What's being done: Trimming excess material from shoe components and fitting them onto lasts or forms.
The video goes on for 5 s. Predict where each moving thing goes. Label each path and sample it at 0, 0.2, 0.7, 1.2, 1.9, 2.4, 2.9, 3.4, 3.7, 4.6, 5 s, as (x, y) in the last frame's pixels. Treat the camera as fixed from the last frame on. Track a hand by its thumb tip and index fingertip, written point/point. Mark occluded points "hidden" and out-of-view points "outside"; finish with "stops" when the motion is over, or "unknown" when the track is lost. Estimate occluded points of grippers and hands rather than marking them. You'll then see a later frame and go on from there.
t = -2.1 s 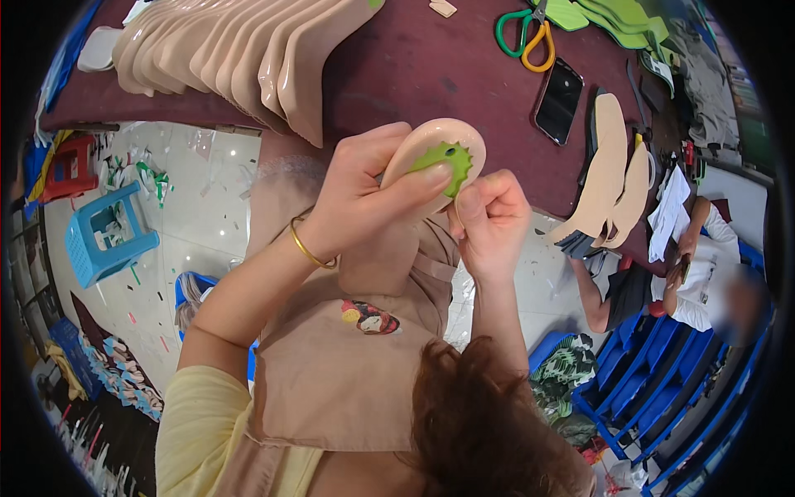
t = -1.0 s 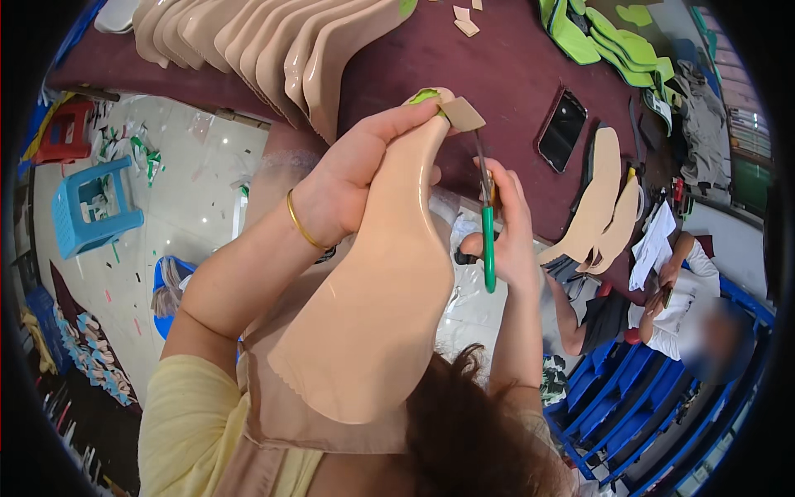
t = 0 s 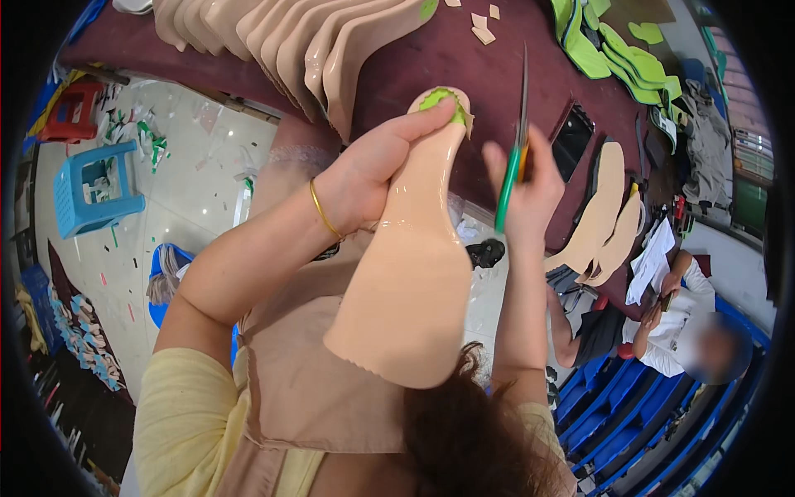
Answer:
beige-covered insole with green heel: (414, 242) (418, 213) (425, 210) (430, 206) (432, 222) (438, 214) (427, 210) (455, 219) (450, 222) (409, 150) (404, 144)
scissors with green and yellow handles: (518, 149) (509, 82) (509, 78) (509, 78) (509, 78) (509, 78) (509, 78) (509, 78) (509, 78) (513, 74) (567, 115)
left hand: (448, 102)/(467, 125) (448, 88)/(465, 109) (450, 98)/(468, 114) (462, 118)/(478, 116) (473, 125)/(483, 128) (483, 177)/(478, 161) (466, 152)/(471, 145) (491, 175)/(492, 221) (487, 175)/(488, 208) (510, 171)/(499, 97) (488, 146)/(478, 92)
right hand: (485, 149)/(522, 125) (494, 137)/(501, 113) (464, 195)/(474, 186) (502, 139)/(482, 158) (475, 157)/(471, 169) (513, 160)/(489, 154) (472, 175)/(493, 180) (501, 171)/(486, 159) (524, 162)/(489, 170) (512, 103)/(531, 97) (587, 136)/(562, 125)

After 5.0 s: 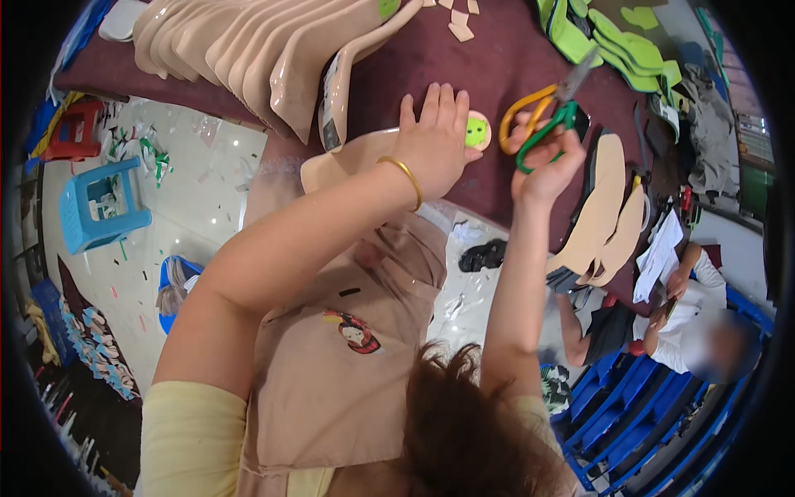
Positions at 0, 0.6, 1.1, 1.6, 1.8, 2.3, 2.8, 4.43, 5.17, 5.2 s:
beige-covered insole with green heel: (388, 152) (381, 149) (385, 141) (398, 164) (418, 149) (404, 113) (339, 77) stops
scissors with green and yellow handles: (553, 109) (539, 105) (518, 69) (512, 44) stops
beige insole cover sheet: (599, 205) (599, 205) (599, 205) (599, 205) (599, 205) (599, 205) (599, 205) (465, 125) (459, 130) (457, 130)
green insole board with white and black underside: hidden hidden hidden hidden hidden hidden hidden (629, 44) (602, 23) (601, 22)
beige-covered insole with green heel: (345, 62) (345, 62) (345, 62) (345, 62) (345, 62) (340, 60) (322, 59) stops
left hand: (474, 147)/(460, 92) (475, 150)/(459, 94) (472, 143)/(454, 85) (434, 129)/(416, 117) (430, 140)/(408, 130) (364, 37)/(374, 22) (343, 56)/(355, 28) (463, 86)/(474, 95) (452, 103)/(447, 88) (451, 102)/(446, 87)
right hand: (578, 131)/(550, 121) (568, 133)/(534, 126) (545, 85)/(518, 89) (439, 147)/(437, 148) (435, 139)/(426, 141) (428, 110)/(409, 104) (366, 75)/(388, 83) (604, 93)/(612, 87) (612, 42)/(626, 45) (620, 49)/(632, 52)

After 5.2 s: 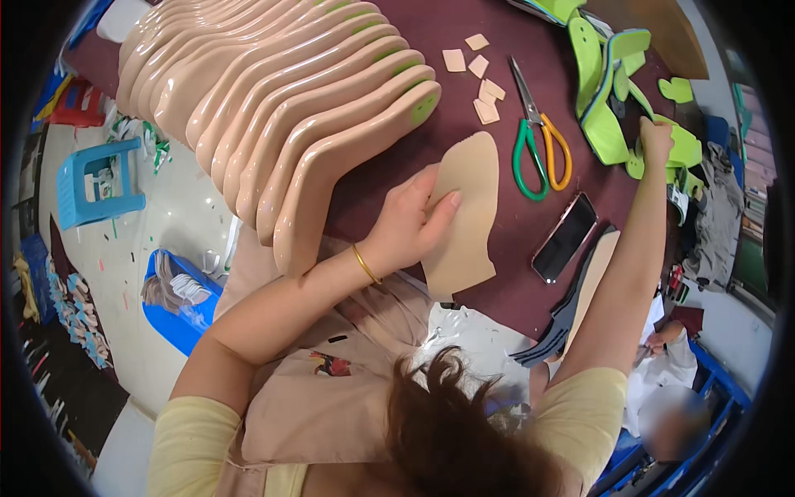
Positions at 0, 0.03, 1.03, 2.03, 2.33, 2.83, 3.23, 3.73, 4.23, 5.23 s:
beige insole cover sheet: (463, 214) (462, 213) (486, 235) (452, 228) (450, 271) (443, 275) (444, 273) (442, 257) (478, 259) (455, 274)
green insole board with white and black underside: (641, 102) (641, 101) (661, 127) (487, 303) (483, 311) (476, 315) (478, 310) (463, 330) (512, 400) (479, 361)
left hand: (461, 200)/(460, 179) (460, 199)/(460, 178) (469, 208)/(470, 193) (442, 211)/(475, 199) (446, 258)/(491, 252) (438, 265)/(488, 263) (441, 264)/(489, 269) (460, 285)/(485, 274) (434, 208)/(502, 228) (482, 300)/(517, 261)
right hand: (646, 122)/(659, 127) (652, 132)/(663, 136) (641, 114)/(647, 134) (446, 306)/(484, 288) (440, 313)/(478, 297) (432, 313)/(468, 294) (436, 315)/(470, 293) (429, 310)/(467, 289) (438, 338)/(475, 321) (443, 332)/(490, 305)

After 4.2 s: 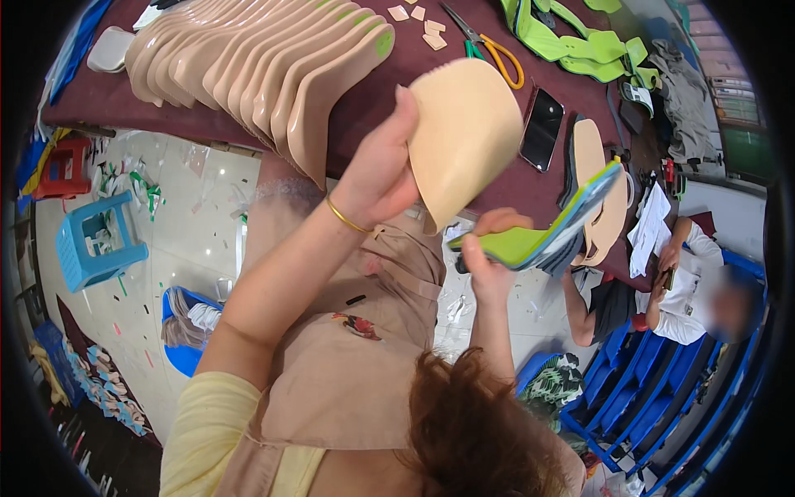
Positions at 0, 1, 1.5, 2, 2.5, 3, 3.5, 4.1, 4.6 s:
beige insole cover sheet: (460, 134) (445, 148) (445, 192) (461, 179) (475, 175) (455, 170) (446, 184) (437, 155) (449, 180)
green insole board with white and black underside: (547, 236) (487, 174) (481, 226) (493, 194) (508, 193) (493, 171) (477, 176) (453, 139) (476, 171)
left hand: (406, 90)/(467, 100) (468, 128)/(489, 112) (490, 147)/(512, 148) (502, 142)/(515, 155) (477, 205)/(481, 202) (442, 80)/(499, 132) (479, 130)/(510, 143) (469, 137)/(487, 141) (497, 205)/(508, 198)
right hand: (456, 237)/(484, 210) (459, 231)/(492, 192) (500, 240)/(490, 204) (507, 207)/(508, 174) (523, 197)/(526, 168) (478, 194)/(481, 166) (474, 201)/(472, 171) (492, 217)/(484, 176) (519, 174)/(508, 200)

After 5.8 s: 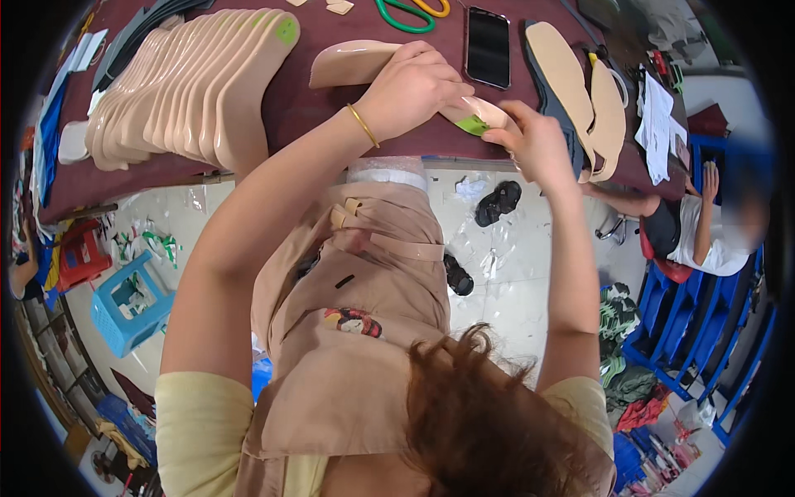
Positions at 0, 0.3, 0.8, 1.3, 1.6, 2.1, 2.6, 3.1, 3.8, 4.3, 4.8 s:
scissors with green and yellow handles: (410, 9) (410, 9) (410, 9) (410, 9) (410, 9) (410, 9) (423, 34) (426, 79) (371, 14) stops
black smartphone: (487, 47) (487, 47) (487, 47) (487, 47) (487, 47) (487, 47) (487, 47) (487, 47) (487, 47) (504, 6) (476, 2)
beige insole cover sheet: (397, 75) (396, 76) (414, 81) (361, 165) (366, 190) (360, 193) (343, 202) (358, 219) (348, 174) (336, 184) (327, 183)
green insole board with white and black underside: (410, 84) (406, 86) (426, 91) (375, 166) (367, 185) (360, 193) (343, 202) (358, 219) (348, 167) (333, 178) (326, 176)
left hand: (451, 101)/(466, 92) (445, 97)/(462, 89) (467, 121)/(458, 97) (432, 164)/(408, 151) (400, 137)/(391, 139) (384, 113)/(391, 112) (313, 64)/(334, 80) (329, 74)/(351, 86) (335, 81)/(357, 80) (319, 100)/(339, 102) (301, 97)/(330, 89)
right hand: (488, 131)/(499, 121) (518, 115)/(530, 137) (503, 123)/(514, 135) (528, 166)/(531, 166) (430, 161)/(431, 161) (397, 111)/(403, 113) (404, 71)/(417, 16) (411, 100)/(425, 61) (423, 66)/(438, 52) (482, 31)/(522, 19) (345, 109)/(337, 90)

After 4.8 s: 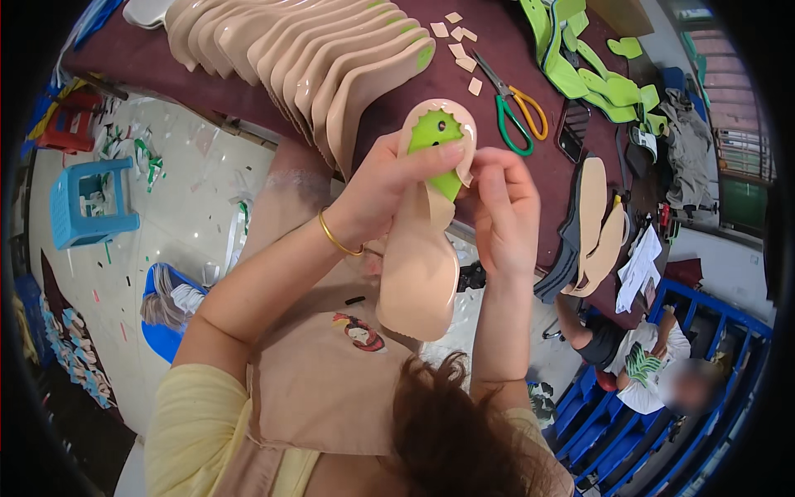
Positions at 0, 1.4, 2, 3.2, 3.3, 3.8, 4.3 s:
scissors with green and yellow handles: (512, 102) (512, 102) (512, 102) (511, 100) (508, 95) (602, 213) (571, 194)
beige insole cover sheet: (422, 224) (447, 272) (454, 252) (427, 214) (425, 205) (437, 201) (437, 194)
green insole board with white and black underside: (425, 217) (452, 272) (458, 255) (433, 214) (431, 206) (444, 202) (442, 195)
left hand: (452, 146)/(465, 150) (487, 225)/(504, 243) (497, 202)/(492, 244) (517, 240)/(518, 196) (513, 245)/(515, 179) (505, 219)/(512, 174) (504, 217)/(511, 171)
right hand: (474, 177)/(467, 153) (505, 221)/(499, 173) (523, 198)/(499, 195) (491, 117)/(515, 105) (481, 113)/(520, 101) (600, 228)/(578, 208) (590, 220)/(559, 209)

